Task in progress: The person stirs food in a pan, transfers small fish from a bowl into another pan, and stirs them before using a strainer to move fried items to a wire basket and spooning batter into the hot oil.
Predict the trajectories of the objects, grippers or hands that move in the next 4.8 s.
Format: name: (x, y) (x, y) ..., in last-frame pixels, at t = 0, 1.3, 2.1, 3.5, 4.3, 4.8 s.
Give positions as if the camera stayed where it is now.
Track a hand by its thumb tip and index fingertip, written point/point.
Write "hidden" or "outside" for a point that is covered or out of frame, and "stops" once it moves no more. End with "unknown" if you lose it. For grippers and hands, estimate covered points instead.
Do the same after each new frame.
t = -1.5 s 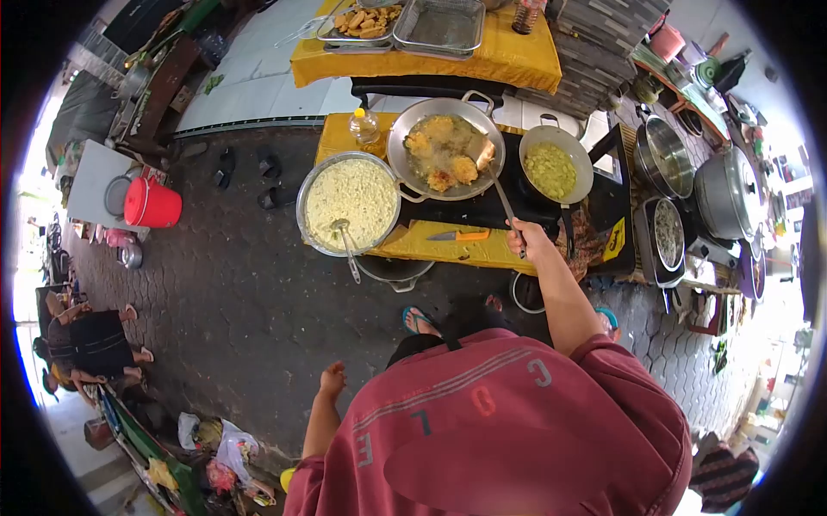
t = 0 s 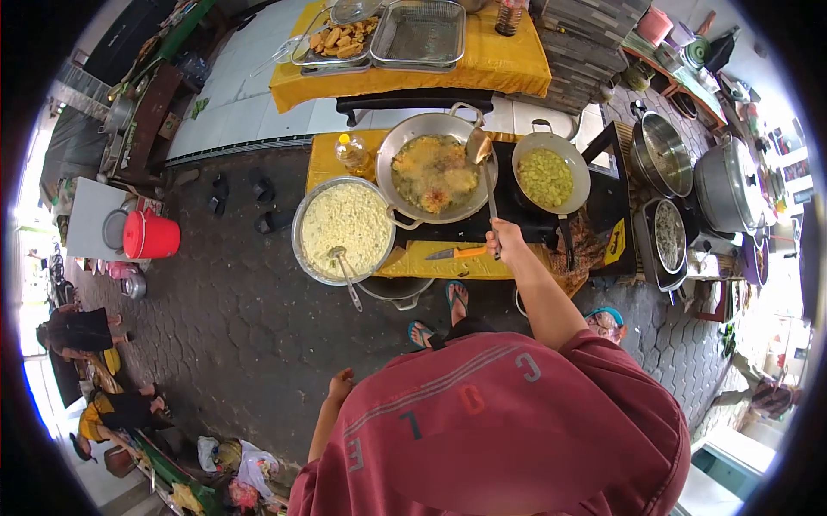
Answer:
long metal spatula: (490, 187) (453, 190) (461, 201) (477, 215) (471, 224) (456, 216)
left hand: (348, 379)/(350, 368) (358, 392)/(359, 380) (357, 397)/(357, 385) (351, 388)/(355, 376) (354, 390)/(356, 378) (353, 380)/(357, 369)
right hand: (495, 220)/(491, 221) (459, 231)/(458, 231) (472, 230)/(468, 236) (502, 252)/(496, 253) (498, 255)/(488, 257) (479, 244)/(471, 248)

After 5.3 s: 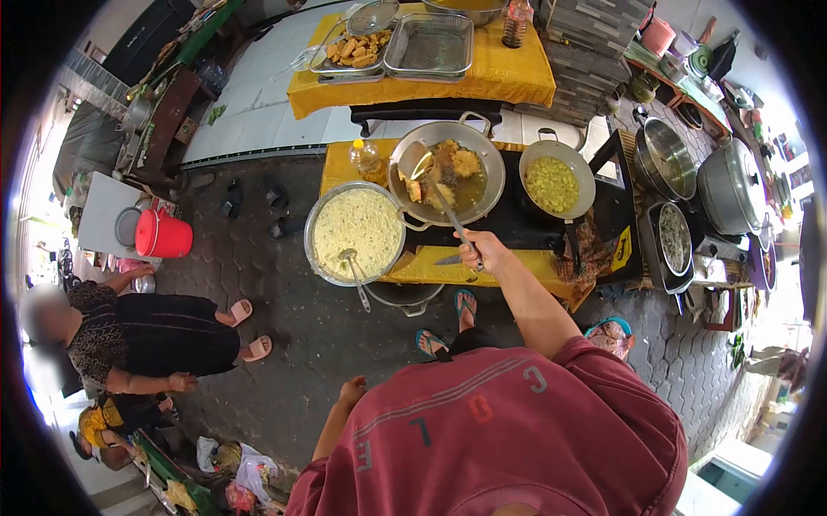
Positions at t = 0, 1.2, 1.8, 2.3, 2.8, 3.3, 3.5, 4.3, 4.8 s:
long metal spatula: (443, 204) (458, 203) (463, 193) (435, 201) (490, 211) (476, 219) (469, 224) (434, 208) (492, 196)
right hand: (465, 230)/(459, 235) (487, 235)/(490, 234) (484, 225)/(486, 226) (462, 236)/(463, 240) (508, 246)/(505, 251) (510, 259)/(506, 258) (511, 259)/(507, 257) (458, 241)/(462, 245) (506, 244)/(508, 244)

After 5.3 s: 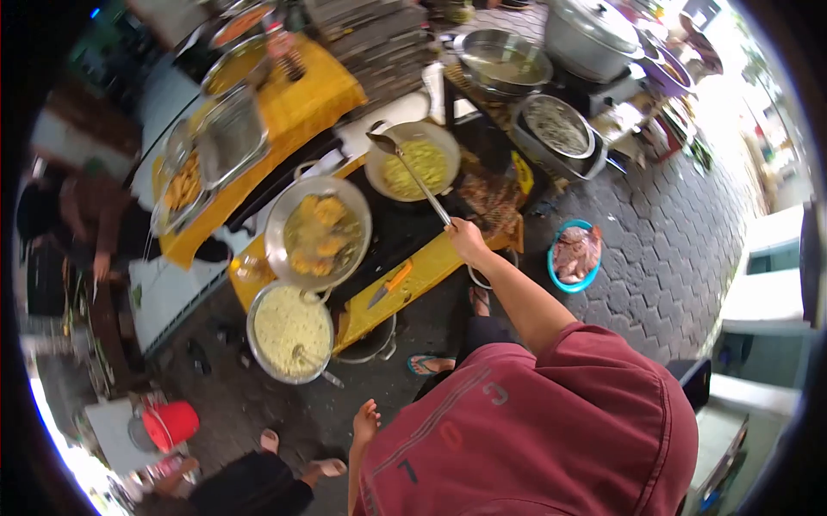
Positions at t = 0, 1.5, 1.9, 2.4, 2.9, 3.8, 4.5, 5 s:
long metal spatula: (420, 183) (563, 223) (491, 184) (442, 156) (469, 178) (463, 158) (471, 170) (488, 170)
round stainless steel bowl: (558, 126) (512, 139) (416, 233) (383, 269) (379, 256) (391, 165) (407, 144) (415, 108)
heap of small gray fish: (557, 128) (507, 144) (413, 241) (383, 278) (379, 265) (384, 179) (400, 162) (424, 156)
left hand: (371, 409)/(371, 400) (475, 166)/(462, 156) (393, 284)/(374, 271) (372, 326)/(352, 314) (360, 309)/(343, 296) (370, 188)/(359, 183) (389, 150)/(365, 131) (395, 133)/(413, 103)
right hand: (446, 225)/(449, 224) (606, 271)/(598, 274) (536, 207)/(528, 195) (472, 179)/(471, 169) (514, 200)/(506, 183) (522, 198)/(513, 198) (521, 206)/(515, 191) (528, 212)/(527, 199)

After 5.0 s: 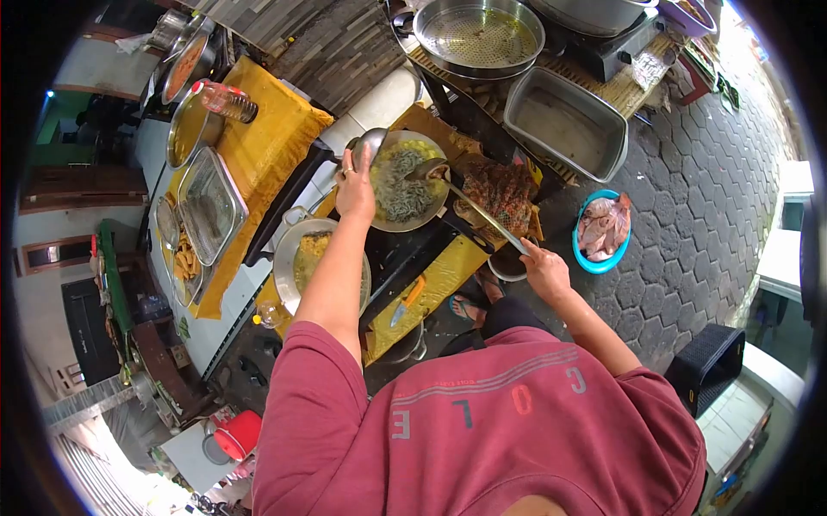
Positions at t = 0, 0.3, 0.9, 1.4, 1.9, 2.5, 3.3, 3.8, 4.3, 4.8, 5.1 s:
long metal spatula: (476, 208) (473, 203) (438, 204) (439, 190) (438, 200) (429, 185) (439, 195) (462, 201) (463, 166) (441, 192) (446, 218)
round stainless steel bowl: (367, 157) (351, 169) (340, 184) (336, 188) (331, 176) (325, 170) (329, 171) (310, 178) (319, 296) (343, 374) (361, 413)
left hand: (356, 189)/(366, 146) (340, 189)/(323, 148) (316, 208)/(295, 179) (313, 206)/(290, 169) (302, 200)/(284, 168) (291, 188)/(273, 174) (307, 196)/(294, 158) (296, 207)/(274, 174) (322, 343)/(293, 339) (361, 422)/(330, 416) (381, 454)/(353, 449)
right hand: (526, 258)/(526, 239) (524, 260)/(524, 242) (515, 245)/(508, 227) (513, 223)/(494, 200) (516, 230)/(507, 212) (507, 231)/(499, 211) (516, 234)/(504, 212) (526, 239)/(517, 218) (503, 191)/(500, 192) (484, 208)/(482, 212) (490, 235)/(494, 234)

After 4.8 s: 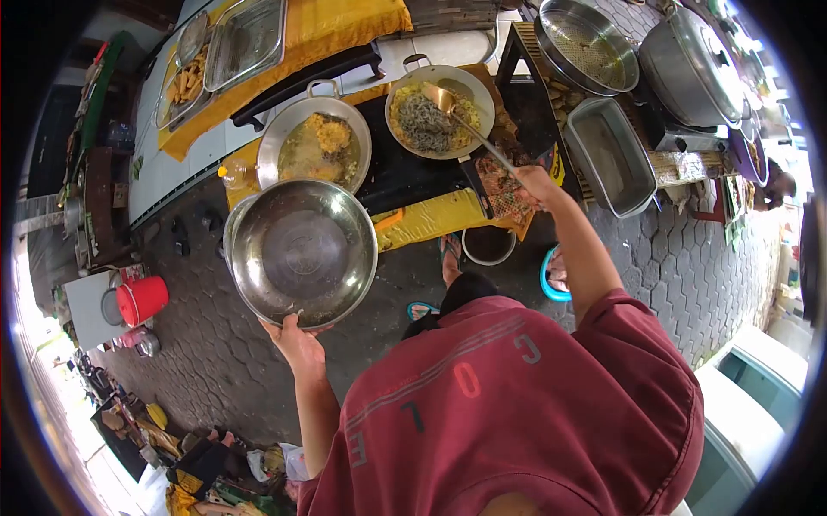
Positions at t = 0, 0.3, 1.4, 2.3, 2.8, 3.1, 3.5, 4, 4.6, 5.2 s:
long metal spatula: (481, 139) (472, 163) (475, 148) (475, 148) (475, 148) (475, 148) (475, 148) (481, 139) (481, 147) (480, 135)
round stainless steel bowl: (304, 254) (298, 310) (373, 340) (380, 302) (581, 179) (623, 108) (432, 225) (347, 316) (321, 326) (312, 334)
left hand: (298, 318)/(263, 298) (300, 367)/(269, 350) (367, 376)/(351, 367) (363, 349)/(344, 329) (494, 253)/(460, 214) (432, 281)/(419, 256) (408, 268)/(405, 254) (350, 355)/(354, 348) (325, 368)/(330, 360) (318, 374)/(323, 364)
right hand: (519, 171)/(512, 175) (512, 197)/(512, 199) (463, 200)/(463, 200) (438, 184)/(453, 159) (612, 225)/(611, 211) (634, 157)/(632, 147) (488, 225)/(480, 222) (502, 178)/(504, 165) (508, 178)/(499, 180) (522, 173)/(525, 169)

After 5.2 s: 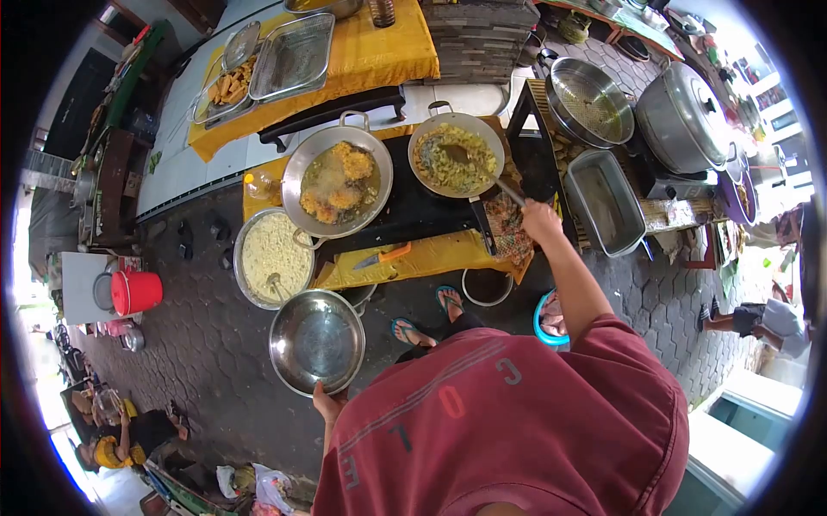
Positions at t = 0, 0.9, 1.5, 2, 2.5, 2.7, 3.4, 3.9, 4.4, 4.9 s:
long metal spatula: (491, 177) (491, 148) (492, 186) (503, 176) (484, 181) (481, 198) (476, 167) (498, 162) (502, 150) (516, 158)
round stainless steel bowl: (317, 342) (323, 347) (325, 346) (327, 357) (324, 346) (326, 340) (323, 351) stops
left hand: (317, 381)/(323, 374) (323, 388)/(328, 380) (326, 387)/(331, 379) (330, 397)/(334, 389) (327, 386)/(332, 379) (327, 381)/(333, 374) (324, 394)/(329, 387) (322, 386)/(327, 378) stops
right hand: (526, 210)/(528, 208) (521, 178)/(526, 180) (529, 200)/(536, 203) (520, 202)/(515, 208) (523, 210)/(522, 210) (514, 225)/(512, 228) (510, 186)/(509, 180) (541, 179)/(542, 179) (545, 172)/(539, 160) (548, 179)/(549, 174)

